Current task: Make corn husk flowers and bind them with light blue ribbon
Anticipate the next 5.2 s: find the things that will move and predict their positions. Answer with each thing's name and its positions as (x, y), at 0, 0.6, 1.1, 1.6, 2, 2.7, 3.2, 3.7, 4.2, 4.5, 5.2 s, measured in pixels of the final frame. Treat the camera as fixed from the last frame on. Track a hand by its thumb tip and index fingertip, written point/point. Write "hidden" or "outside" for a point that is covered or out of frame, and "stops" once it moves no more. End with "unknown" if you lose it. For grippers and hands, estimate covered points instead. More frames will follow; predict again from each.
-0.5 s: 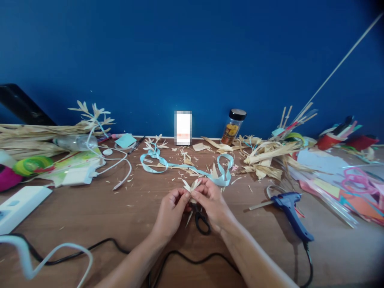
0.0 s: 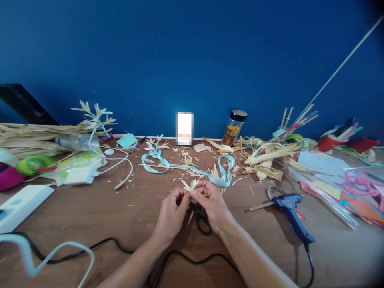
left hand: (189, 194)/(191, 198) (194, 196)/(195, 198) (193, 196)/(195, 199) (191, 196)/(194, 199) (190, 197)/(193, 197) (190, 198)/(195, 199) (189, 193)/(190, 195) (191, 193)/(192, 191) (189, 192)/(190, 190) (189, 193)/(191, 191) (189, 194)/(193, 193)

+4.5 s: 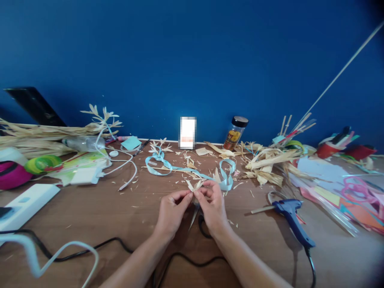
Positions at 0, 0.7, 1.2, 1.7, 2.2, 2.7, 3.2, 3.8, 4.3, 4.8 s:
right hand: (197, 191)/(204, 185) (197, 192)/(202, 185) (197, 192)/(203, 184) (197, 193)/(204, 186) (197, 191)/(204, 186) (194, 192)/(194, 191) (194, 193)/(195, 196) (202, 187)/(198, 188) (193, 193)/(195, 192) (195, 192)/(196, 193)

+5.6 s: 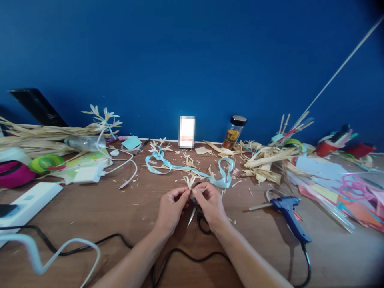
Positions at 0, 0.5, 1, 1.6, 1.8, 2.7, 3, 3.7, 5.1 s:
blue hot glue gun: (288, 210) (288, 210) (288, 210) (288, 210) (288, 210) (288, 210) (288, 210) (288, 210) (218, 204)
right hand: (195, 190)/(196, 192) (195, 189)/(197, 189) (196, 188)/(200, 185) (194, 190)/(199, 184) (190, 195)/(199, 182) (194, 192)/(200, 182) (194, 191)/(199, 182) (254, 224)/(250, 211) (221, 221)/(222, 206)

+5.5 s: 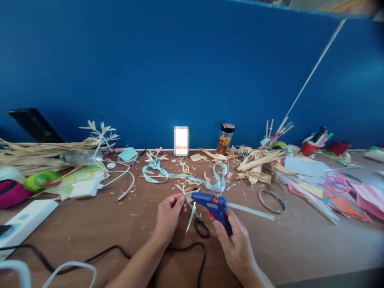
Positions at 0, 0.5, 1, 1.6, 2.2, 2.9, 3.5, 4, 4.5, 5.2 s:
blue hot glue gun: (215, 207) (215, 209) (213, 210) (215, 210) (214, 210) (215, 212) (213, 212) (219, 215) (275, 205) (276, 207)
left hand: (185, 197)/(187, 199) (185, 196)/(187, 198) (185, 196)/(187, 200) (184, 196)/(186, 196) (184, 196)/(185, 195) (183, 195)/(184, 195) (182, 195)/(184, 194) (182, 195)/(182, 194) (184, 195)/(184, 193) (188, 199)/(188, 195)
right hand: (217, 221)/(217, 208) (216, 224)/(216, 212) (215, 225)/(215, 213) (217, 226)/(216, 213) (216, 226)/(215, 214) (216, 228)/(217, 215) (216, 228)/(216, 216) (226, 229)/(224, 214) (280, 216)/(283, 206) (191, 201)/(191, 194)

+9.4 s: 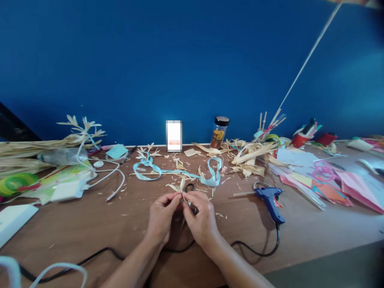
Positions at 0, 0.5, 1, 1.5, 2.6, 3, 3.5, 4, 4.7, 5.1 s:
left hand: (181, 197)/(181, 195) (181, 194)/(180, 192) (182, 196)/(181, 193) (183, 196)/(183, 194) (184, 199)/(184, 204) (185, 200)/(184, 204) (187, 200)/(187, 202) (184, 198)/(183, 205) (183, 196)/(183, 200) (182, 195)/(181, 198)
right hand: (188, 203)/(180, 194) (183, 200)/(183, 198) (185, 196)/(183, 198) (187, 196)/(183, 198) (185, 197)/(184, 203) (185, 199)/(182, 203) (184, 200)/(182, 204) (185, 200)/(183, 201) (182, 200)/(182, 204) (185, 198)/(180, 202)

